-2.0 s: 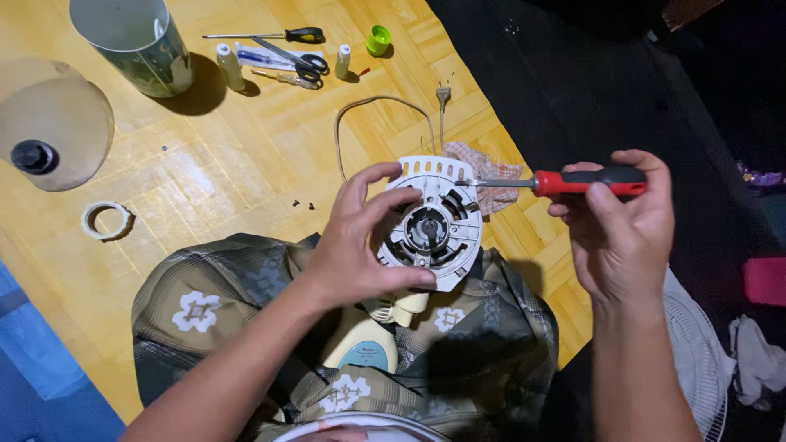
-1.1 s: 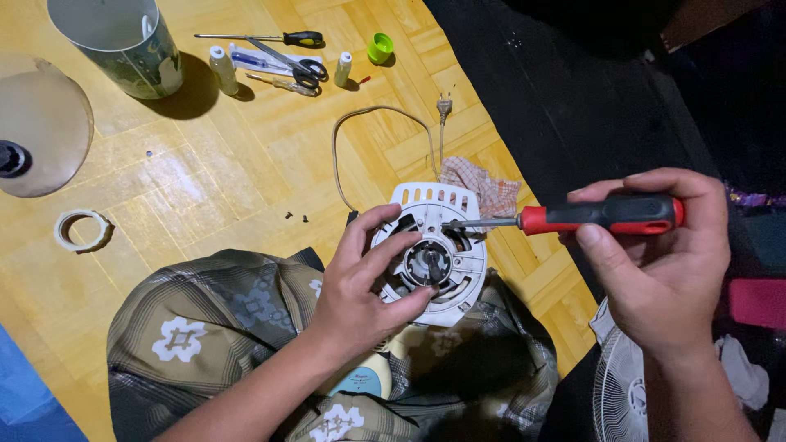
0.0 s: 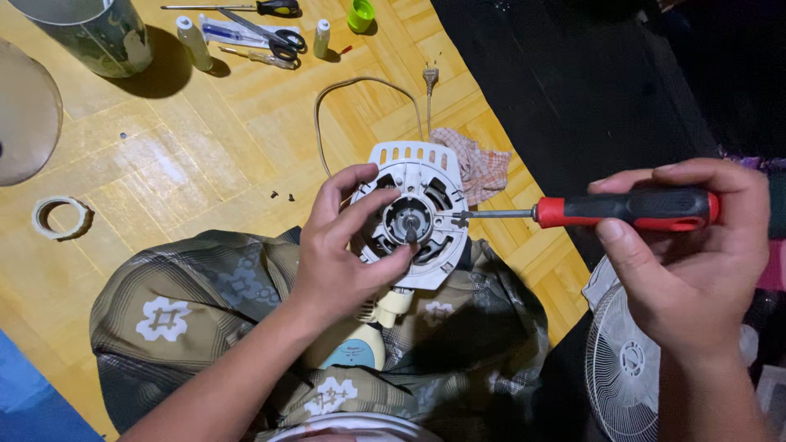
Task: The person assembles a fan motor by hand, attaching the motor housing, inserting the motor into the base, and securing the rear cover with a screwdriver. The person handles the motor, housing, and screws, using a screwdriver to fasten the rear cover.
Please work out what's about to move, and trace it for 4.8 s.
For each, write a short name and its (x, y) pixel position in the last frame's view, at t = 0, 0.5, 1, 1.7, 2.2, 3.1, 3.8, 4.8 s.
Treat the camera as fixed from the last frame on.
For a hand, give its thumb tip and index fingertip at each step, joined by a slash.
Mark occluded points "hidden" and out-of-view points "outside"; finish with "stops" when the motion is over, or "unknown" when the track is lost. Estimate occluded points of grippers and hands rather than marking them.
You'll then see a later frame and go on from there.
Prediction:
red and black screwdriver: (582, 211) (592, 221) (575, 231) (537, 237) (492, 255) (492, 262) (477, 263) hidden
fan motor assembly with white cover and cream base: (409, 221) (419, 228) (421, 231) (422, 232) (422, 231) (422, 222) stops
small black screw: (458, 215) (468, 222) (464, 231) (451, 233) hidden hidden hidden hidden
left hand: (403, 249)/(395, 193) (419, 256)/(405, 201) (422, 260)/(410, 204) (421, 260)/(411, 206) (422, 260)/(410, 207) (427, 303)/(346, 216) (423, 294)/(349, 211) (424, 287)/(353, 217)
right hand: (607, 215)/(666, 164) (617, 225)/(676, 181) (594, 238)/(657, 188) (552, 253)/(602, 204) (508, 299)/(519, 245) (485, 289)/(502, 243) (497, 311)/(483, 256) (470, 283)/(502, 260)

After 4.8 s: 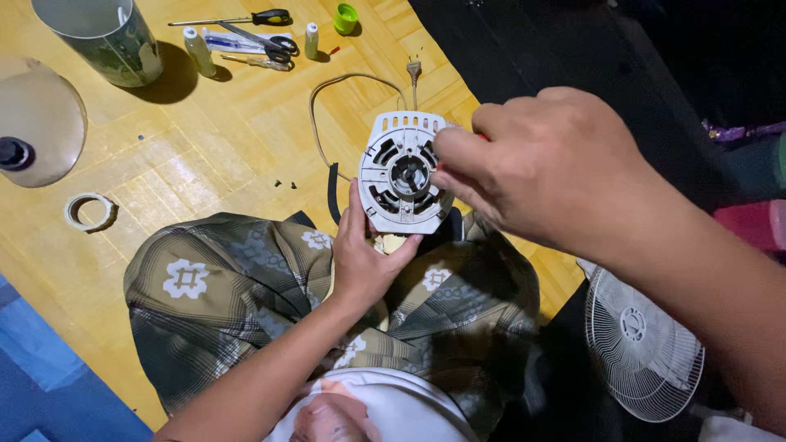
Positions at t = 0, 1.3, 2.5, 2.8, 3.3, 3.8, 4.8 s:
right hand: (443, 184)/(465, 161) (446, 191)/(471, 158) (460, 185)/(465, 151) (447, 189)/(457, 147) (444, 187)/(451, 142) (448, 181)/(447, 134) (448, 191)/(451, 139)

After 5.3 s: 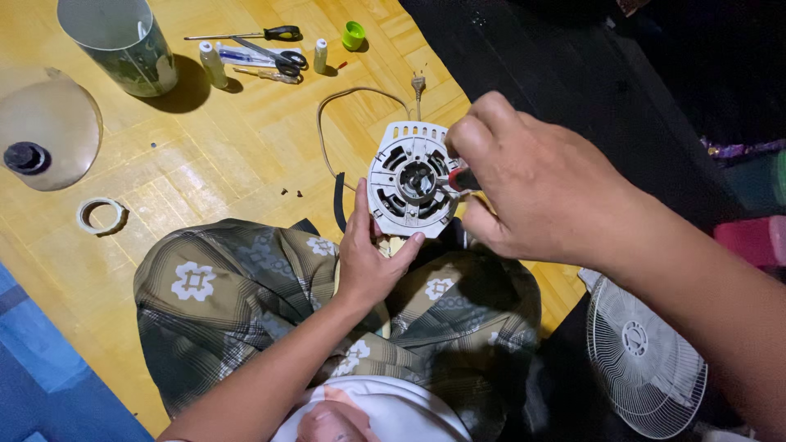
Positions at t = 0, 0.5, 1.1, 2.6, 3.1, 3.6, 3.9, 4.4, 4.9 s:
red and black screwdriver: (461, 179) (453, 176) (460, 170) (450, 176) (443, 177) (439, 176) (446, 173) (507, 50) (466, 64)
left hand: (418, 236)/(357, 177) (418, 236)/(358, 178) (418, 237)/(356, 178) (418, 238)/(356, 178) (417, 237)/(357, 178) (416, 236)/(355, 177) (416, 236)/(355, 176) (410, 240)/(347, 181) (380, 223)/(356, 182)
right hand: (461, 192)/(464, 150) (444, 192)/(475, 157) (446, 185)/(485, 150) (445, 199)/(461, 157) (441, 193)/(446, 160) (435, 187)/(434, 154) (450, 190)/(433, 150) (541, 76)/(566, 38) (530, 86)/(467, 83)

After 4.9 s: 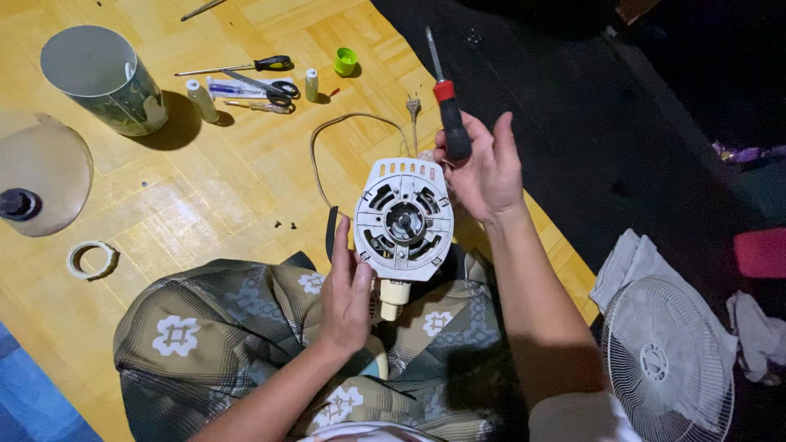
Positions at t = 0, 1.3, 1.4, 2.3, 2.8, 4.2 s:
red and black screwdriver: (446, 97) (463, 154) (482, 210) (463, 300) (460, 289) (479, 270)
left hand: (363, 265)/(339, 221) (342, 250)/(344, 235) (342, 250)/(344, 235) (304, 228)/(301, 213) (298, 224)/(300, 224) (405, 144)/(412, 140)
right hand: (512, 116)/(449, 114) (455, 168)/(439, 164) (462, 212)/(454, 205) (413, 293)/(436, 295) (426, 284)/(435, 288) (449, 272)/(454, 271)

